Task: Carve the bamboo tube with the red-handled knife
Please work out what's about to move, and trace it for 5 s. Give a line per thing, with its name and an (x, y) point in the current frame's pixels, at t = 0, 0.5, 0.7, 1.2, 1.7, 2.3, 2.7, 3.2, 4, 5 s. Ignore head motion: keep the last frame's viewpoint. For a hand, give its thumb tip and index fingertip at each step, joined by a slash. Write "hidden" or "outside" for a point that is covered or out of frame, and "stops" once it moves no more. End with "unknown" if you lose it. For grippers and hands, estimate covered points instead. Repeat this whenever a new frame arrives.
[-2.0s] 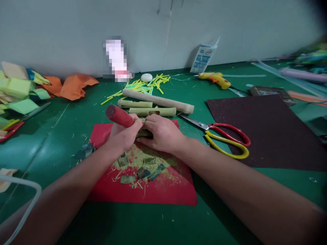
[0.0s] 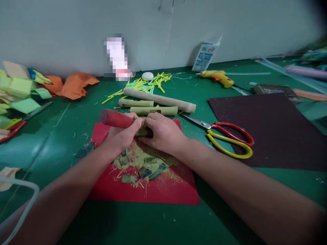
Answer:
red-handled carving knife: (122, 120) (121, 120) (116, 115) (120, 119) (125, 122) (121, 118) (121, 116) (125, 124) (123, 118) (122, 119)

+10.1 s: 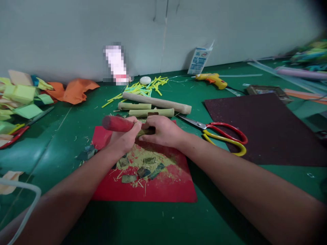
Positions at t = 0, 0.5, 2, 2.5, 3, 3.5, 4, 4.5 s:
red-handled carving knife: (123, 125) (121, 121) (114, 123) (142, 136) (181, 102) (176, 109) (168, 116) (165, 112)
short green bamboo tube: (147, 131) (146, 132) (143, 133) (141, 136) (147, 131) (149, 132) (146, 130) (146, 131)
left hand: (140, 123)/(135, 132) (138, 120)/(133, 130) (135, 113)/(134, 125) (144, 131)/(141, 107) (148, 132)/(144, 128) stops
right hand: (140, 139)/(147, 134) (141, 139)/(146, 134) (141, 138)/(146, 133) (135, 145)/(132, 121) (165, 94)/(171, 97) (152, 107)/(157, 110) (148, 116)/(152, 123) (149, 114)/(155, 122)

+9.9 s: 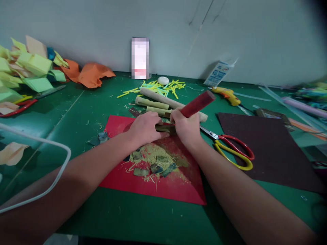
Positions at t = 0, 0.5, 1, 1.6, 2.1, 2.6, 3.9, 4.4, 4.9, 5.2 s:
red-handled carving knife: (190, 110) (185, 111) (185, 111) (187, 111) (204, 108) (189, 106) (173, 116) (171, 117) (167, 123) (168, 125)
left hand: (167, 134)/(160, 128) (149, 88)/(163, 91) (153, 86)/(166, 88) (159, 97)/(168, 97) (139, 87)/(166, 97) unknown
right hand: (174, 114)/(177, 121) (171, 114)/(176, 120) (170, 114)/(177, 120) (171, 113)/(176, 120) (182, 104)/(176, 109) (165, 108)/(167, 112) (158, 113)/(157, 111) (157, 113)/(157, 121) (152, 119)/(156, 121) (151, 121)/(156, 123)

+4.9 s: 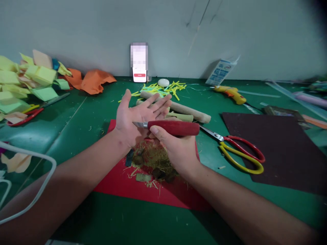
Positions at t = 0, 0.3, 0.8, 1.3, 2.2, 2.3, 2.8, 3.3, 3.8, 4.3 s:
red-handled carving knife: (167, 127) (167, 130) (170, 126) (179, 120) (175, 118) (178, 116) (200, 107) (188, 110) (189, 111) (184, 110)
left hand: (131, 88)/(158, 91) (130, 86)/(158, 85) (129, 87)/(157, 85) (131, 86)/(159, 87) (136, 86)/(155, 91) (138, 89)/(154, 94) (165, 134)/(162, 128) (158, 137)/(161, 130) (160, 134)/(161, 130) (161, 135)/(162, 130)
right hand: (151, 124)/(156, 125) (151, 126)/(156, 128) (154, 122)/(159, 123) (166, 113)/(168, 123) (162, 124)/(165, 111) (165, 120)/(167, 107) (184, 99)/(181, 111) (172, 112)/(176, 121) (169, 113)/(174, 119) (168, 115)/(172, 117)

